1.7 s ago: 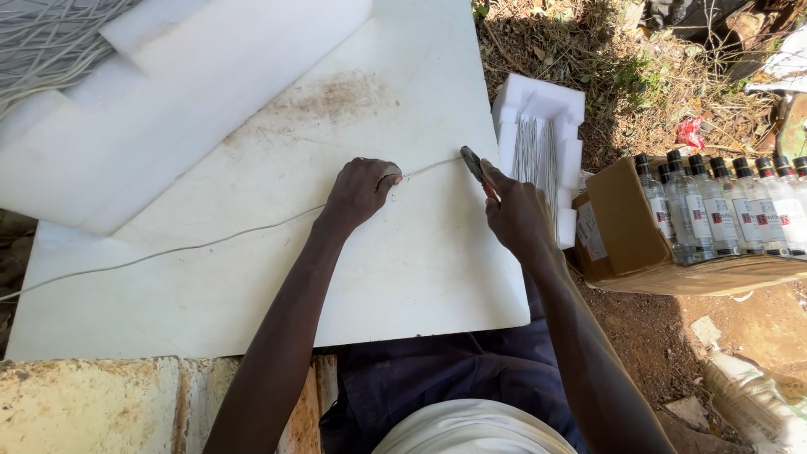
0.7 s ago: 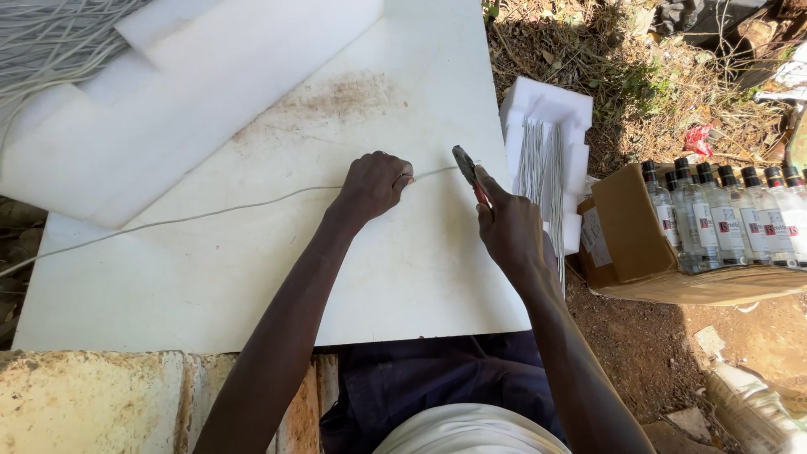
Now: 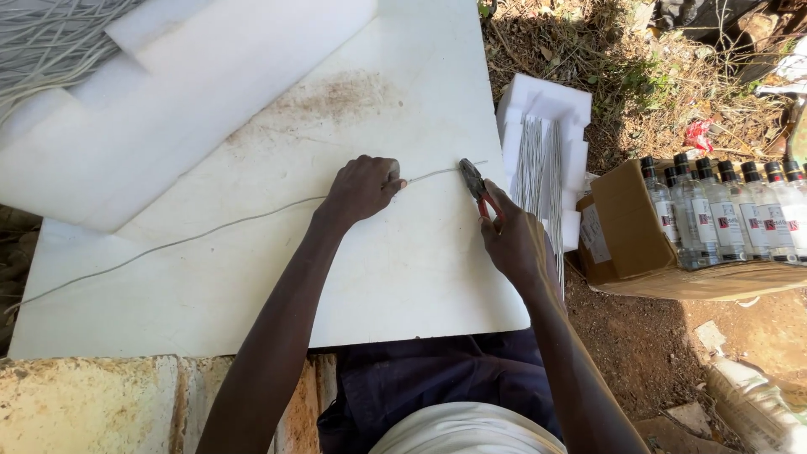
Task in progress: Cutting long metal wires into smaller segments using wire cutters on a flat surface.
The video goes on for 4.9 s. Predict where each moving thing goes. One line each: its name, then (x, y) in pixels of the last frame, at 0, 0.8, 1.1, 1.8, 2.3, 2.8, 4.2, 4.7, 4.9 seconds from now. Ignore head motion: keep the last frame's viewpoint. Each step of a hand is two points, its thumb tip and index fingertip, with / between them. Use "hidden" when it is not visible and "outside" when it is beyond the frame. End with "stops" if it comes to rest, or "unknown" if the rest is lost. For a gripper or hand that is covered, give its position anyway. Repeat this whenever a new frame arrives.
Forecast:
red-handled pliers: (478, 189) (478, 178) (492, 178) (501, 186) (504, 189) (470, 176) (461, 197) (466, 200) (467, 198)
long metal wire: (243, 219) (255, 205) (241, 205) (244, 211) (239, 211) (240, 211) (243, 206) (251, 209) (261, 213)
left hand: (399, 183)/(393, 187) (388, 184)/(381, 196) (389, 185)/(379, 196) (391, 188)/(394, 186) (389, 189)/(392, 183) (376, 191)/(381, 183) (391, 192)/(393, 190) (383, 192)/(380, 198) (383, 197)/(376, 205)
right hand: (485, 223)/(486, 184) (490, 213)/(484, 173) (498, 216)/(499, 174) (508, 218)/(505, 177) (510, 220)/(509, 178) (482, 221)/(477, 173) (475, 230)/(468, 191) (478, 233)/(475, 193) (478, 231)/(475, 191)

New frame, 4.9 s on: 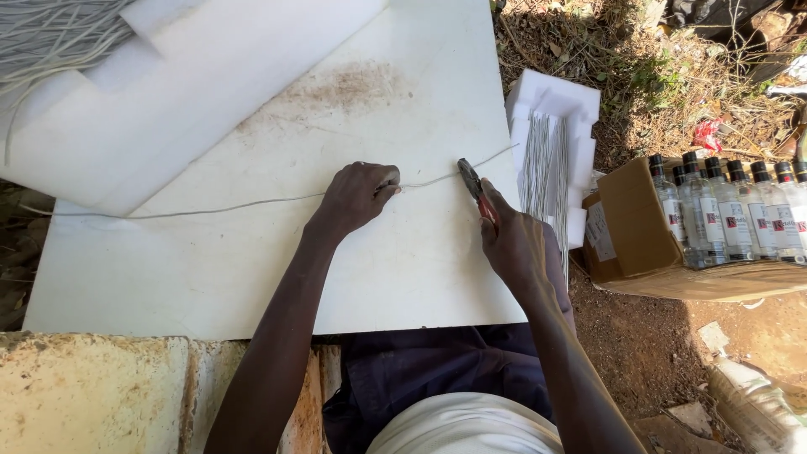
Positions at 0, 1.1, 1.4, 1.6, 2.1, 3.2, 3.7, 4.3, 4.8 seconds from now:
red-handled pliers: (477, 190) (512, 171) (508, 155) (500, 165) (513, 164) (507, 169) (493, 180) (496, 186) (480, 177)
long metal wire: (272, 201) (281, 209) (286, 218) (289, 210) (293, 219) (287, 184) (287, 181) (304, 196) (302, 200)
left hand: (392, 187)/(386, 195) (392, 180)/(388, 191) (392, 180)/(389, 190) (392, 179)/(393, 188) (395, 177)/(390, 189) (428, 168)/(430, 164) (430, 172)/(433, 161) (433, 176)/(437, 166) (435, 177)/(439, 167)
right hand: (487, 223)/(485, 184) (513, 205)/(521, 165) (512, 195)/(519, 154) (512, 194)/(508, 156) (512, 195)/(517, 156) (507, 206)/(518, 167) (500, 212)/(498, 172) (501, 218)/(503, 178) (492, 216)/(488, 175)

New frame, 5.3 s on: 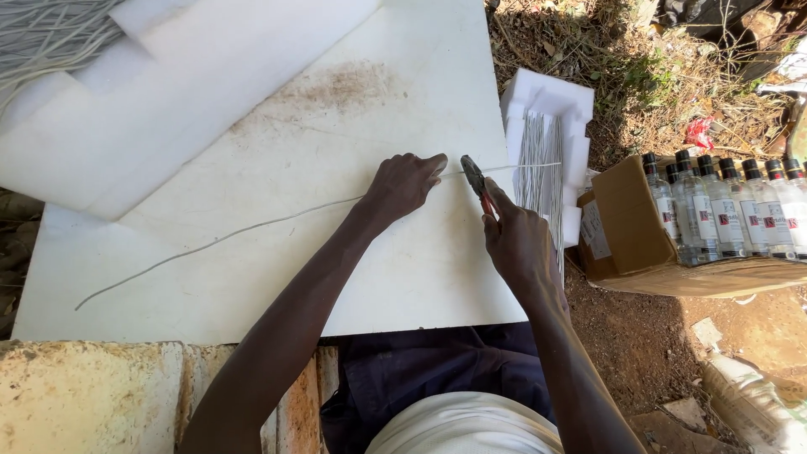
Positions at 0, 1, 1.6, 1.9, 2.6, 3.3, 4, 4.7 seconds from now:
red-handled pliers: (479, 187) (475, 198) (483, 194) (507, 175) (508, 175) (509, 177) (539, 169) (510, 172)
long metal wire: (311, 209) (302, 208) (285, 195) (320, 196) (325, 199) (299, 193) (324, 203) (314, 206)
left hand: (433, 180)/(443, 159) (432, 183)/(433, 177) (422, 180)/(425, 171) (423, 173)/(429, 165) (426, 185)/(431, 176) (425, 180)/(430, 171) (414, 173)/(404, 188) (400, 174)/(393, 186)
right hand: (489, 222)/(487, 182) (485, 231)/(481, 188) (492, 230)/(492, 188) (510, 214)/(519, 173) (517, 209)/(520, 169) (516, 212)/(517, 172) (533, 205)/(548, 171) (519, 201)/(517, 164)

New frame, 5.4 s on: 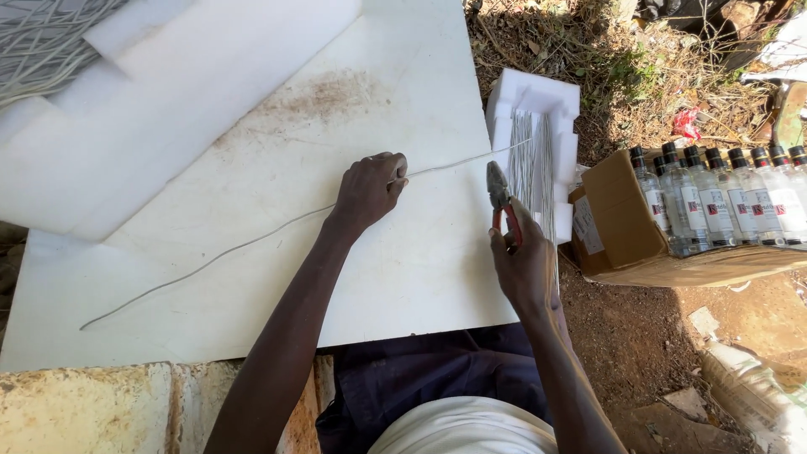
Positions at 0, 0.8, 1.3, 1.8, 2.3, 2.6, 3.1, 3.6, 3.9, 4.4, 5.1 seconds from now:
red-handled pliers: (501, 199) (488, 210) (510, 169) (492, 174) (488, 174) (481, 179) (479, 178) (493, 178) (484, 182) (477, 183) (488, 164)
long metal wire: (303, 217) (266, 204) (254, 206) (258, 209) (263, 211) (269, 209) (285, 212) (334, 200) (336, 201) (344, 199) (354, 197)
left hand: (400, 181)/(399, 181) (365, 190)/(369, 191) (353, 190)/(358, 191) (352, 194)/(356, 197) (374, 188)/(375, 194) (386, 188)/(396, 183) (387, 187)/(390, 183) (388, 193)/(395, 191) (390, 188)/(398, 185) (391, 185)/(399, 177) (388, 179)/(388, 190)
right hand: (493, 230)/(510, 196) (484, 243)/(500, 208) (520, 197)/(517, 163) (503, 204)/(498, 168) (493, 209)/(502, 174) (492, 212)/(488, 175) (491, 208)/(488, 172) (497, 213)/(504, 176) (493, 218)/(493, 179) (488, 214)/(484, 180) (493, 207)/(501, 168)

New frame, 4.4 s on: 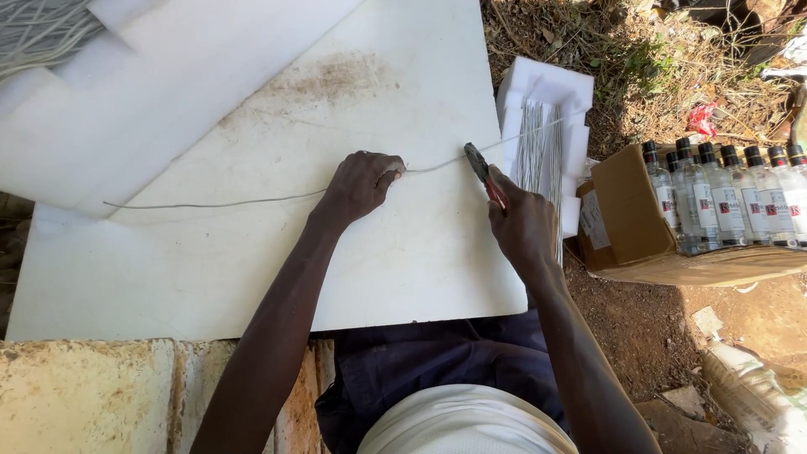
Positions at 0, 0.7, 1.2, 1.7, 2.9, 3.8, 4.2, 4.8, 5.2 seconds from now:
red-handled pliers: (484, 174) (496, 154) (481, 185) (488, 169) (474, 182) (468, 181) (509, 183) (508, 174) (482, 180)
long metal wire: (349, 187) (359, 185) (370, 192) (367, 191) (367, 192) (389, 192) (367, 194) (357, 190) (385, 195)
left hand: (397, 174)/(405, 166) (394, 167)/(394, 178) (411, 173)/(411, 173) (417, 170)/(409, 188) (414, 172)/(414, 183) (413, 175)/(409, 188) (394, 175)/(388, 186) (389, 177)/(383, 185) (427, 182)/(427, 182)
right hand: (494, 206)/(491, 170) (499, 198)/(509, 158) (482, 223)/(494, 186) (494, 208)/(501, 169) (481, 217)/(485, 183) (477, 215)/(479, 178) (506, 219)/(520, 184) (512, 209)/(521, 177) (485, 214)/(495, 178)

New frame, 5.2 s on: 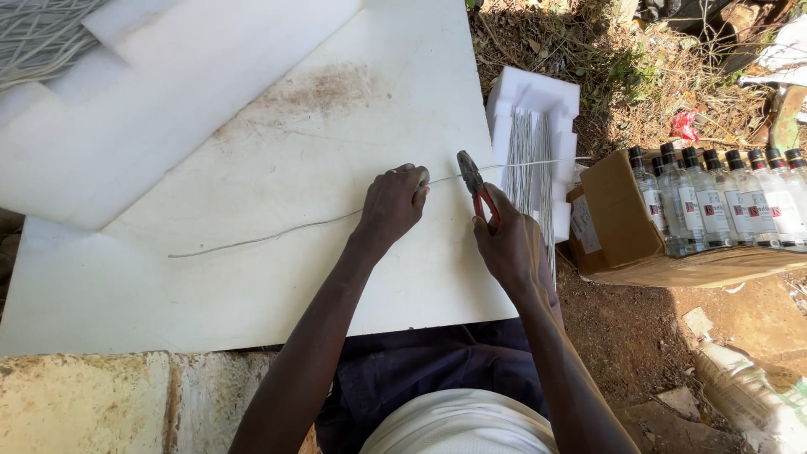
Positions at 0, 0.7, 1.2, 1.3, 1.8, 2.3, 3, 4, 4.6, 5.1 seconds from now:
red-handled pliers: (477, 187) (488, 175) (487, 177) (487, 180) (486, 180) (486, 186) (476, 177) (517, 179) (504, 160) (502, 154)
long metal wire: (381, 202) (398, 194) (396, 195) (394, 197) (393, 202) (393, 201) (400, 196) (375, 182) stops
left hand: (422, 189)/(422, 189) (394, 194)/(394, 204) (394, 193)/(391, 207) (397, 193)/(393, 206) (400, 198)/(399, 207) (400, 195)/(396, 207) (401, 192)/(398, 206) (379, 180)/(381, 194) stops
right hand: (480, 220)/(488, 185) (491, 215)/(501, 175) (489, 215)/(497, 176) (491, 217)/(499, 178) (491, 221)/(497, 183) (488, 224)/(503, 189) (479, 217)/(485, 181) (509, 216)/(529, 183) (505, 189)/(515, 158) (506, 183)/(512, 149)

